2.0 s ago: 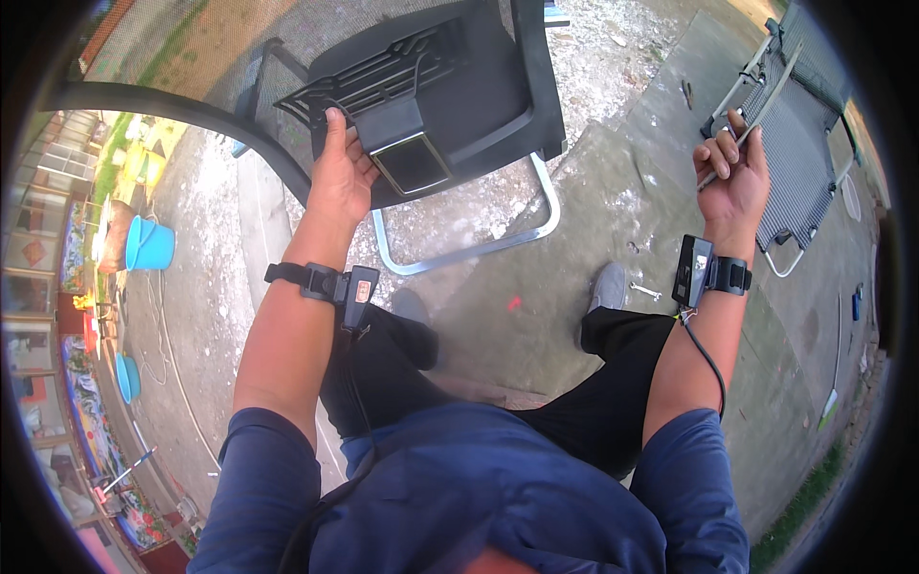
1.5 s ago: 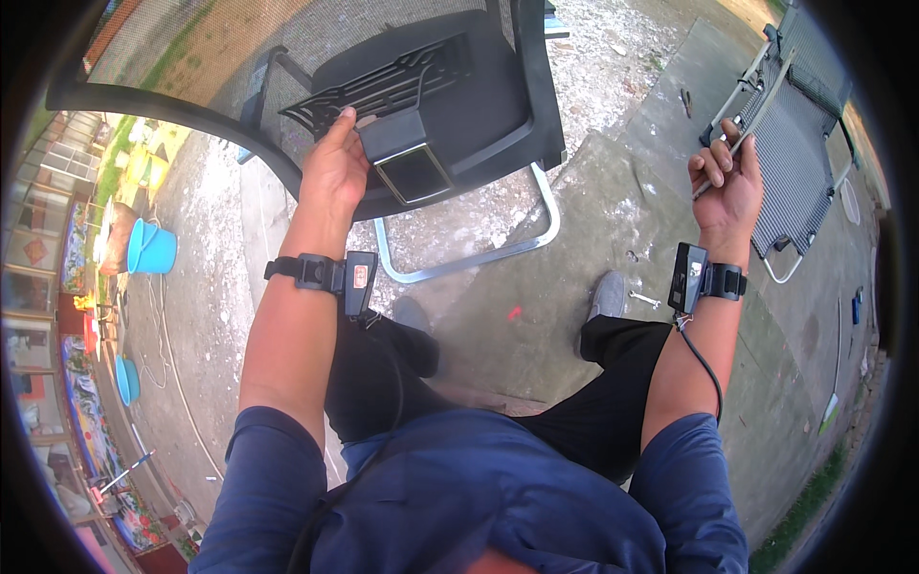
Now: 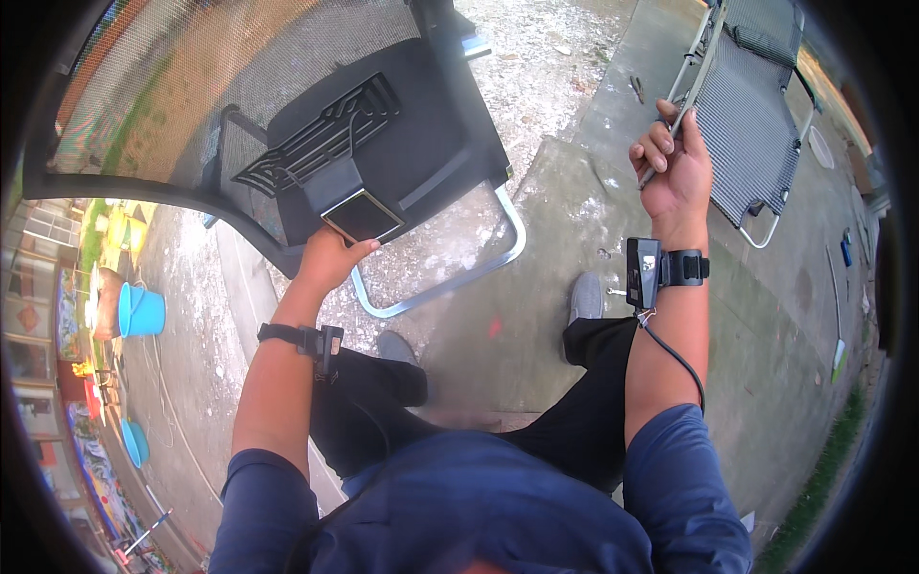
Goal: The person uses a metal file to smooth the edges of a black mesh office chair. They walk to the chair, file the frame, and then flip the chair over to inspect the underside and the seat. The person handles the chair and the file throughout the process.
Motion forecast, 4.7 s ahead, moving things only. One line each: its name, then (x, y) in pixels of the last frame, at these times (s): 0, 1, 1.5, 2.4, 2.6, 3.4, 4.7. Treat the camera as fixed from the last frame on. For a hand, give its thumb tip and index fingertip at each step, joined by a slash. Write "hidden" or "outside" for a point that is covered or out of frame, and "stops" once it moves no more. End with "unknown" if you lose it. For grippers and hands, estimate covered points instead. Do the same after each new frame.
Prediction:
black mesh office chair: (352, 151) (329, 147) (332, 132) (297, 118) (293, 124) (190, 114) (189, 131)
long flat metal file: (688, 98) (680, 103) (680, 106) (687, 108) (688, 108) (669, 118) (671, 118)
left hand: (375, 246)/(362, 233) (218, 125)/(232, 121) (198, 91)/(211, 85) unknown
right hand: (691, 116)/(659, 106) (684, 117)/(653, 107) (686, 116)/(654, 110) (689, 122)/(657, 114) (687, 120)/(655, 114) (673, 133)/(647, 129) (674, 135)/(649, 131)

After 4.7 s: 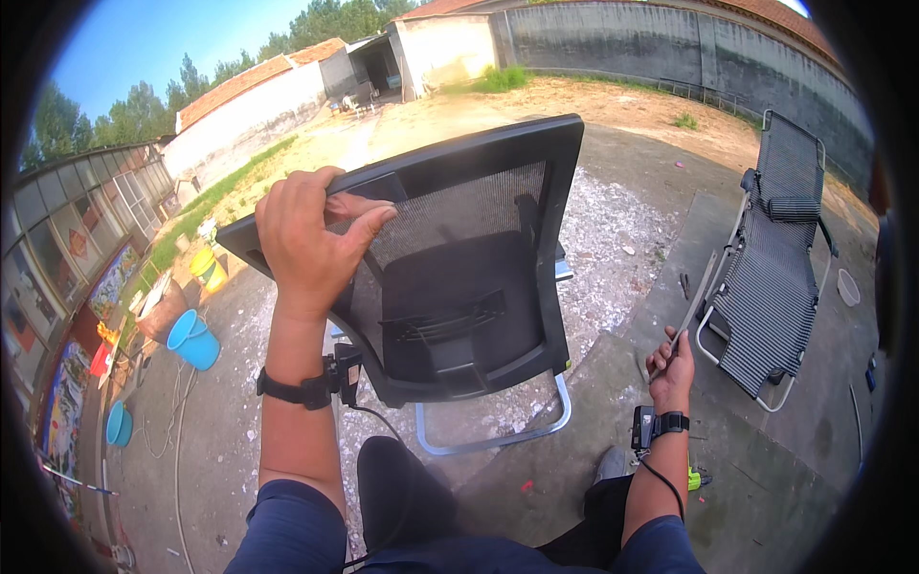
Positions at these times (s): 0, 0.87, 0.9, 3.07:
black mesh office chair: (442, 294) (475, 302) (479, 301) (473, 319)
long flat metal file: (686, 319) (673, 314) (675, 310) (624, 532)
left hand: (387, 214)/(336, 176) (365, 183)/(327, 153) (365, 179)/(328, 149) (378, 147)/(341, 122)
right hand: (687, 332)/(670, 330) (679, 327)/(654, 319) (681, 327)/(656, 319) (611, 573)/(609, 571)

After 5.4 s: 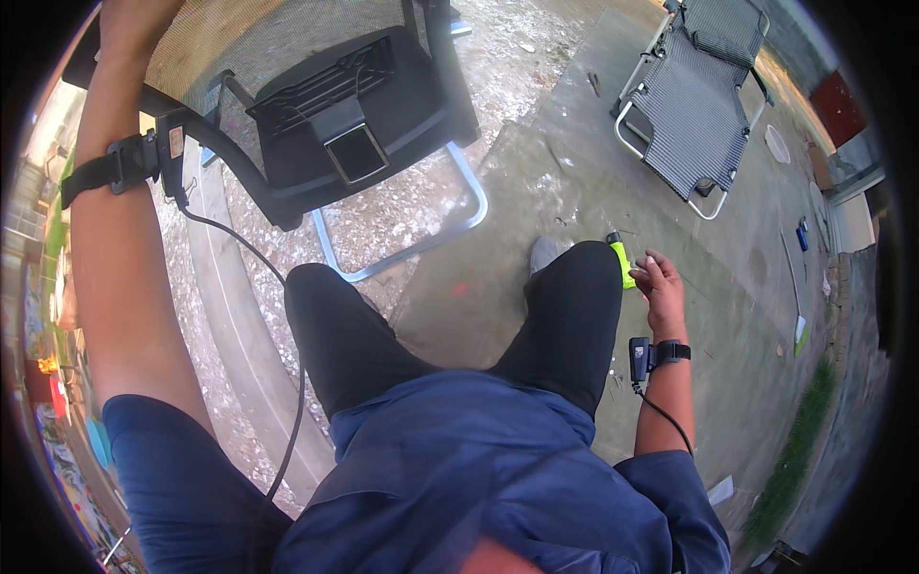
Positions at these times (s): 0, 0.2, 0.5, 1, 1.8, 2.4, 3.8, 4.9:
black mesh office chair: hidden (330, 108) (338, 106) (347, 116) (346, 112) (342, 100) (368, 86) (381, 91)
right hand: (648, 254)/(644, 246) (646, 188)/(642, 177) (531, 113)/(535, 102) (457, 118)/(472, 110) (452, 92)/(462, 94) (469, 70)/(483, 75) (551, 103)/(554, 113) (585, 167)/(591, 168)

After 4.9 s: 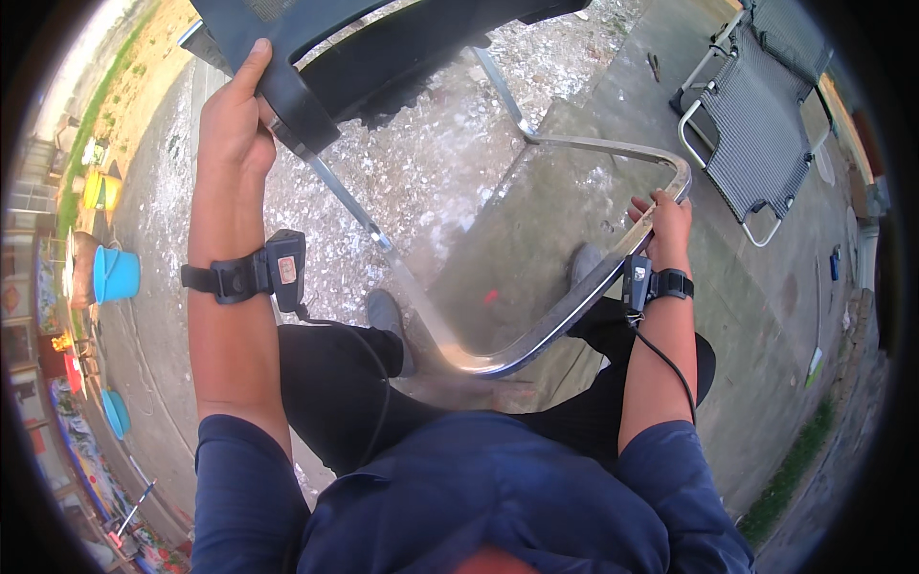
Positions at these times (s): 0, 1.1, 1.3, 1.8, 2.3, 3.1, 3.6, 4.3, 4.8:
black mesh office chair: (409, 72) (330, 153) (337, 161) (350, 168) (344, 168) (348, 173) (348, 172) (352, 139) (342, 137)
left hand: (264, 49)/(278, 56) (222, 169)/(235, 162) (218, 172)/(232, 163) (211, 180)/(229, 167) (210, 182)/(227, 168) (252, 164)/(219, 161) (247, 168)/(218, 161) stops
right hand: (658, 191)/(663, 190) (567, 53)/(571, 61) (569, 47)/(556, 52) (568, 63)/(555, 73) (565, 62)/(542, 61) (565, 63)/(551, 76) (564, 66)/(552, 80) (558, 77)/(551, 78) unknown

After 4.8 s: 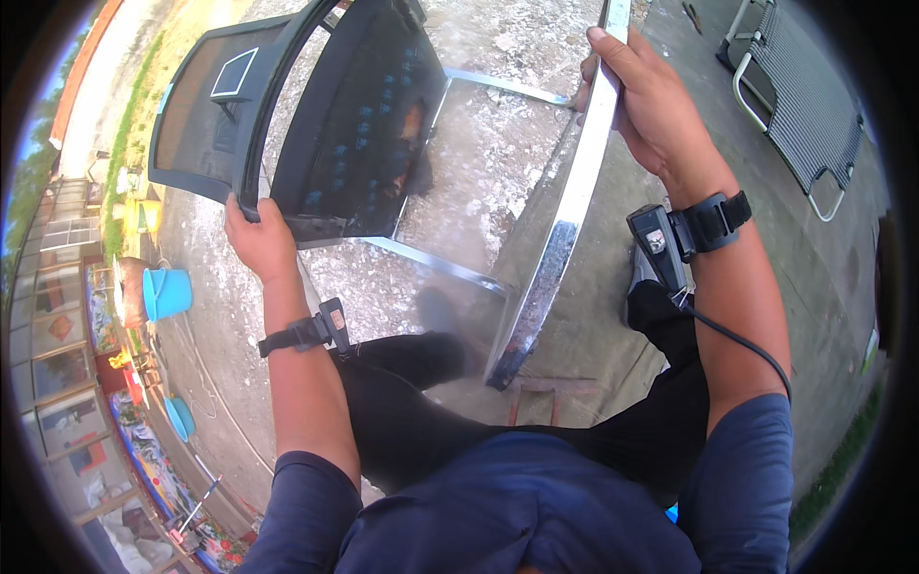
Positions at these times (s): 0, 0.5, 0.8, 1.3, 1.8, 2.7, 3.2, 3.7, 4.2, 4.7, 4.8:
black mesh office chair: (356, 141) (367, 143) (362, 145) (362, 145) (362, 146) (362, 143) (356, 141) (353, 143) (351, 146) (321, 134) (319, 136)

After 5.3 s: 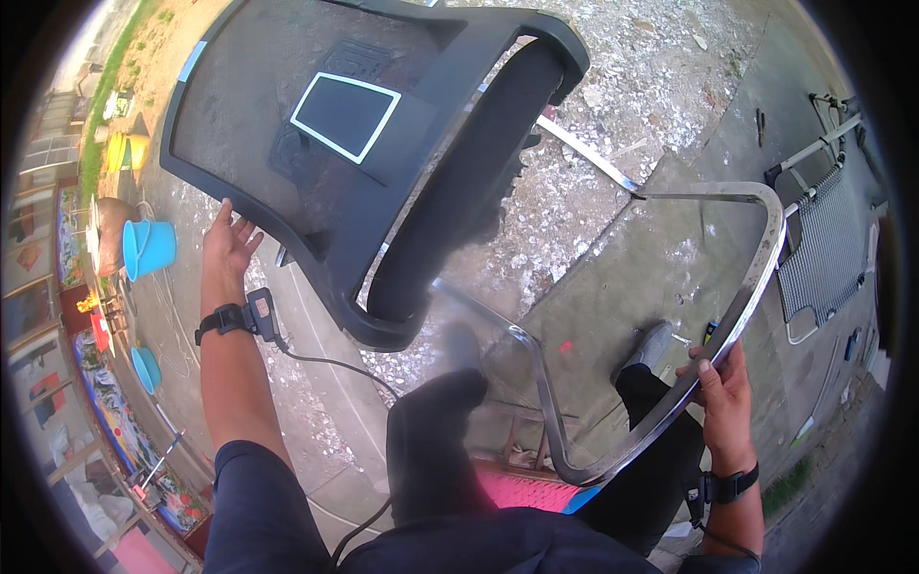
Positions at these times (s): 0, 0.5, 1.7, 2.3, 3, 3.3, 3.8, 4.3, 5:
black mesh office chair: (424, 187) (424, 172) (620, 299) hidden (772, 495) (776, 500) (748, 493) (710, 473) (682, 432)
left hand: (229, 196)/(234, 212) (242, 202)/(257, 206) (297, 499)/(295, 442) outside (486, 467)/(530, 434) (477, 440)/(512, 421) (435, 372)/(474, 363) (391, 308)/(424, 307) (420, 156)/(481, 133)
right hand: (706, 361)/(710, 344) (685, 391)/(695, 369) (751, 454)/(768, 407) unknown

